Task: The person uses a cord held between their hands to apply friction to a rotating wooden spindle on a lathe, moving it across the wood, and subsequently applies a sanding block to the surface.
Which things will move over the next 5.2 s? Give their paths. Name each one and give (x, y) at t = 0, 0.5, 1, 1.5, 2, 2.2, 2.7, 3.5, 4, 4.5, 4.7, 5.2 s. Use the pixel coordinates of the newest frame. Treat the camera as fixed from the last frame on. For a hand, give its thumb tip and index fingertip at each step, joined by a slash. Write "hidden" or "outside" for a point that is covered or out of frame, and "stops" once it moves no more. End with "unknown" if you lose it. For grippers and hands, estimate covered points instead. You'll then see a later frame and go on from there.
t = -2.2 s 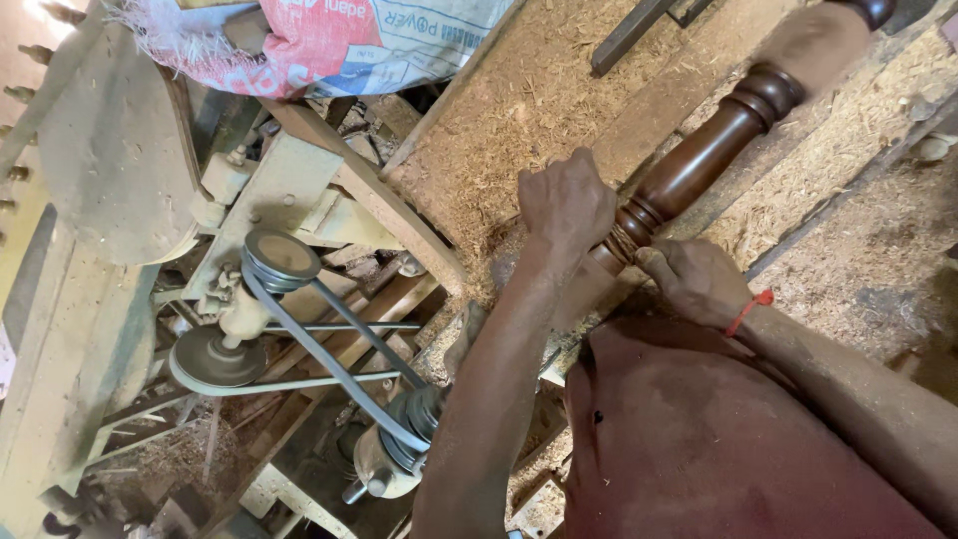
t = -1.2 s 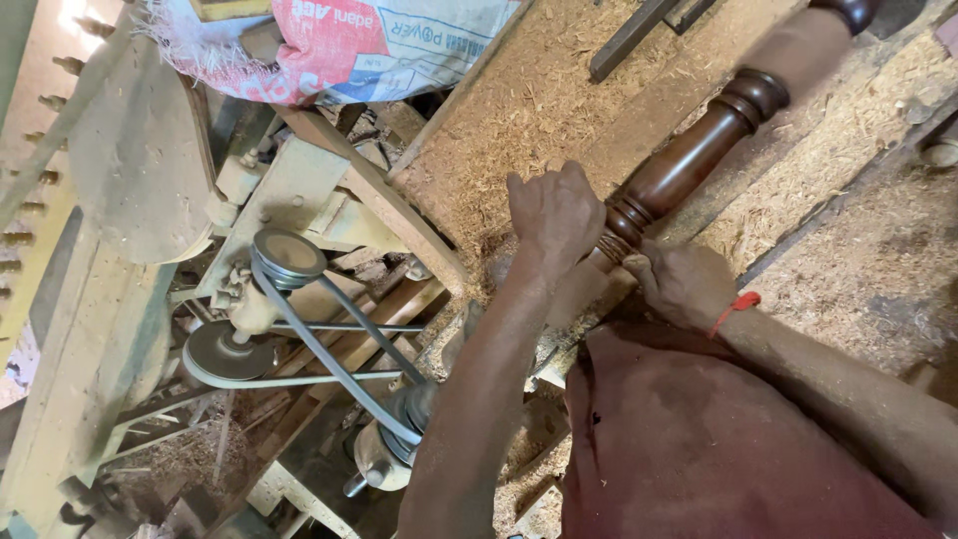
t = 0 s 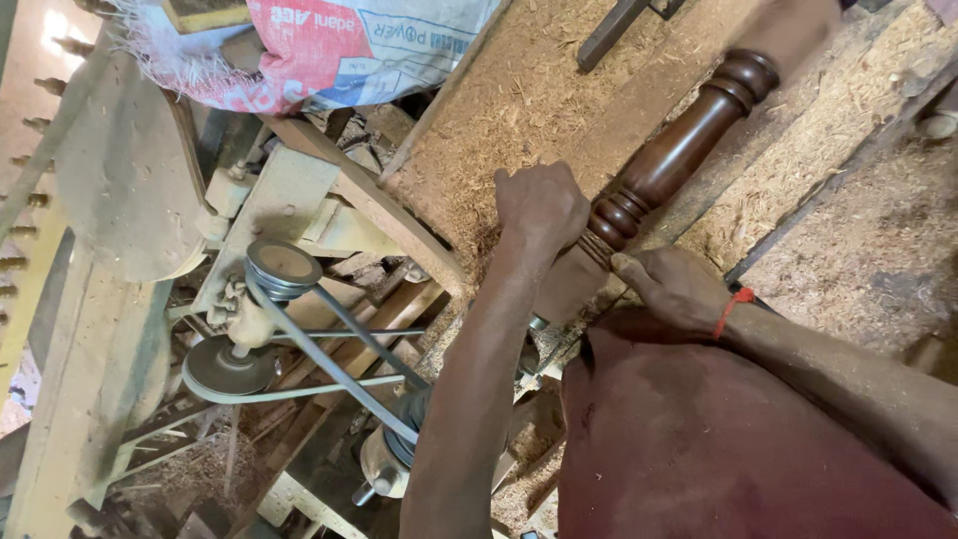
brown twisted cord: (596, 250) (600, 252) (598, 255) (601, 256) (598, 249) (593, 249) (668, 220) (615, 246) (601, 254) (599, 255) (592, 254) (591, 253)
left hand: (563, 200)/(562, 215) (572, 208)/(559, 226) (572, 208)/(559, 231) (575, 202)/(563, 219) (575, 191)/(567, 209) (561, 190)/(558, 207) (620, 100)/(622, 100) (583, 172)/(577, 163) (566, 188)/(568, 171) (573, 193)/(571, 201) (562, 207)/(563, 212) (565, 208)/(557, 217)
right hand: (620, 265)/(629, 285) (618, 263)/(639, 277) (619, 267)/(641, 286) (629, 260)/(651, 280) (628, 256)/(648, 294) (617, 248)/(630, 285) (722, 232)/(748, 294) (653, 279)/(631, 252) (638, 288)/(618, 262) (642, 286)/(609, 257) (632, 302)/(608, 257) (656, 288)/(605, 258)

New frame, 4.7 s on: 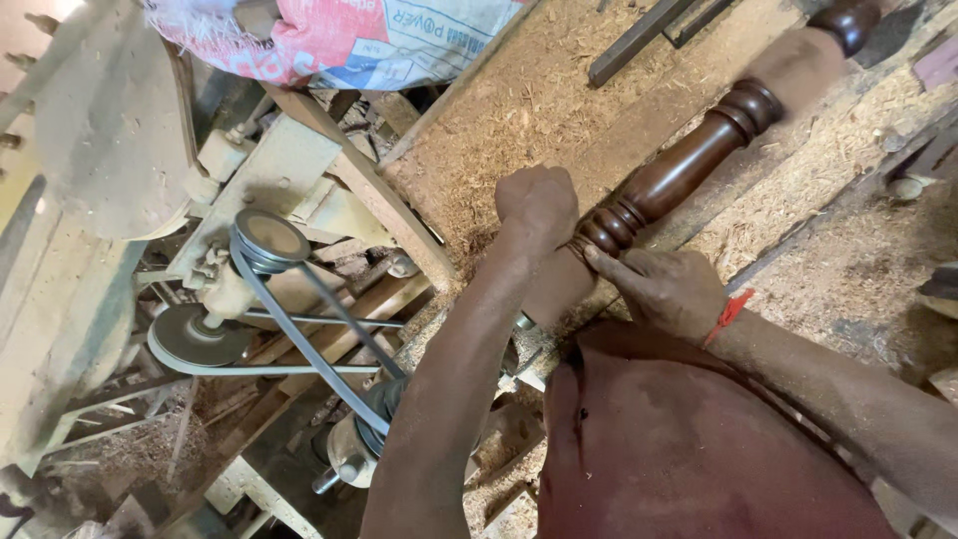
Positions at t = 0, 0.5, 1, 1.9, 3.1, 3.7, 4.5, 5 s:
brown twisted cord: (581, 252) (580, 251) (587, 244) (634, 226) (652, 216) (629, 227) (665, 195) (688, 176)
left hand: (556, 204)/(557, 210) (560, 205)/(551, 213) (567, 190)/(564, 191) (592, 168)/(599, 159) (586, 150)/(592, 131) (595, 148)/(597, 139) (623, 125)/(619, 97) (652, 102)/(643, 107)
right hand: (614, 301)/(597, 254) (637, 291)/(593, 256) (644, 285)/(600, 256) (670, 283)/(652, 233) (690, 238)/(671, 238) (651, 243)/(657, 261) (692, 209)/(703, 241) (709, 189)/(699, 216)

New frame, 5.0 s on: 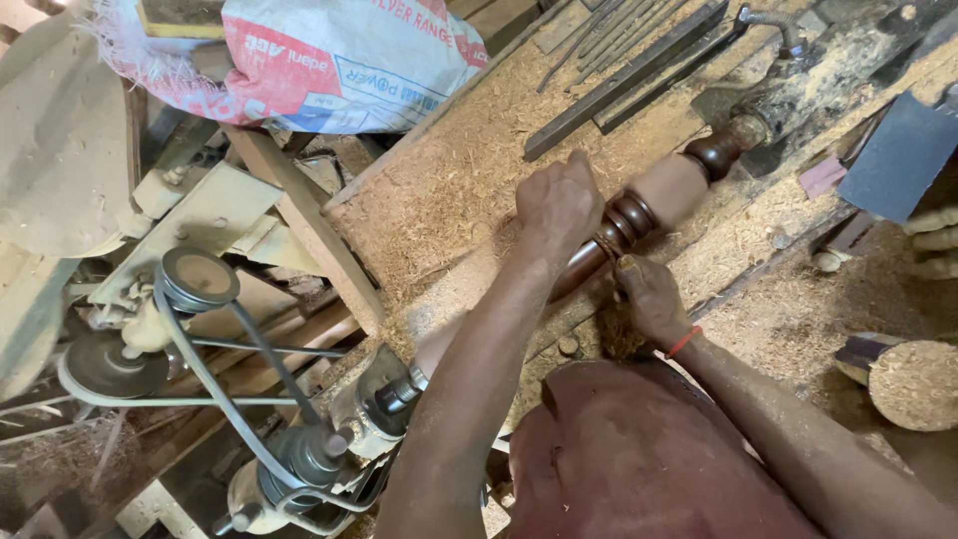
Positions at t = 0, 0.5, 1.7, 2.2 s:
brown twisted cord: (608, 246) (603, 253) (575, 285) (558, 240)
left hand: (579, 176)/(573, 178) (573, 190)/(565, 189) (534, 222)/(540, 206) (550, 238)/(547, 236)
right hand: (625, 260)/(618, 282) (623, 261)/(622, 286) (600, 291)/(601, 301) (621, 319)/(605, 323)

